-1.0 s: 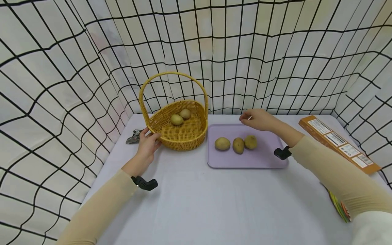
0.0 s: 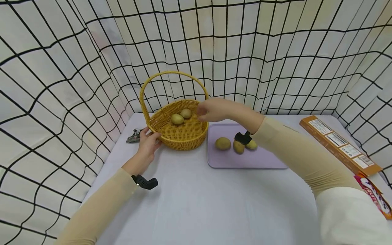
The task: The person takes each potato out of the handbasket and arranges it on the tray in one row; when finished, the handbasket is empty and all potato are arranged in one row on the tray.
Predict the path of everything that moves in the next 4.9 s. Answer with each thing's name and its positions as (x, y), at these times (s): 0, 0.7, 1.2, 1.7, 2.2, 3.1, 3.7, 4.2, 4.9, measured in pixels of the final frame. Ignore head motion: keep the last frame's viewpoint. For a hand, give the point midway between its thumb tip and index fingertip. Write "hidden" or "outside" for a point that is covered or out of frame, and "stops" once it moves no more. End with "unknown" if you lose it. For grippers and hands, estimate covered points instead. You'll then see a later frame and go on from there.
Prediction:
yellow-green oval potato: (178, 119) (178, 119) (178, 119) (178, 119) (178, 119) (177, 120) (178, 120) (176, 127) (179, 130)
right hand: (190, 118) (181, 119) (173, 113) (173, 112) (174, 114) (172, 117) (167, 116) (167, 124) (169, 126)

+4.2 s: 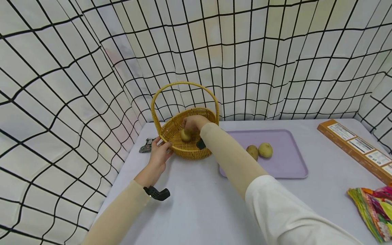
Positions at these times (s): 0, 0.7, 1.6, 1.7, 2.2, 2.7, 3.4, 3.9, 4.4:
yellow-green oval potato: (186, 135) (189, 138) (196, 137) (200, 137) (225, 137) (256, 142) (282, 147) (280, 150) (278, 150)
right hand: (177, 132) (179, 135) (187, 133) (190, 133) (215, 134) (245, 138) (271, 143) (270, 146) (267, 146)

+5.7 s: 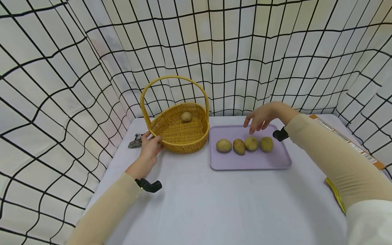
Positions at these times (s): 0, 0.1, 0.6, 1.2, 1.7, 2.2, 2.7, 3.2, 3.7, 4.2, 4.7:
small brownish round potato: (186, 117) (186, 117) (186, 117) (186, 117) (186, 117) hidden hidden hidden (192, 135) (195, 135) (196, 135)
right hand: (239, 131) (235, 131) (213, 133) (197, 127) (189, 126) (177, 122) (178, 115) (177, 115) (179, 137) (182, 136) (184, 136)

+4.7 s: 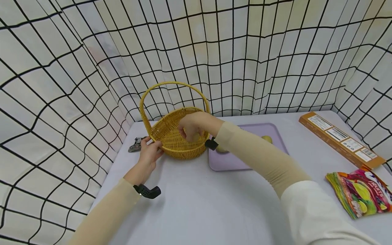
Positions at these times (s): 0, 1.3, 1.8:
small brownish round potato: (194, 136) (282, 139) (275, 143)
right hand: (182, 138) (267, 137) (262, 138)

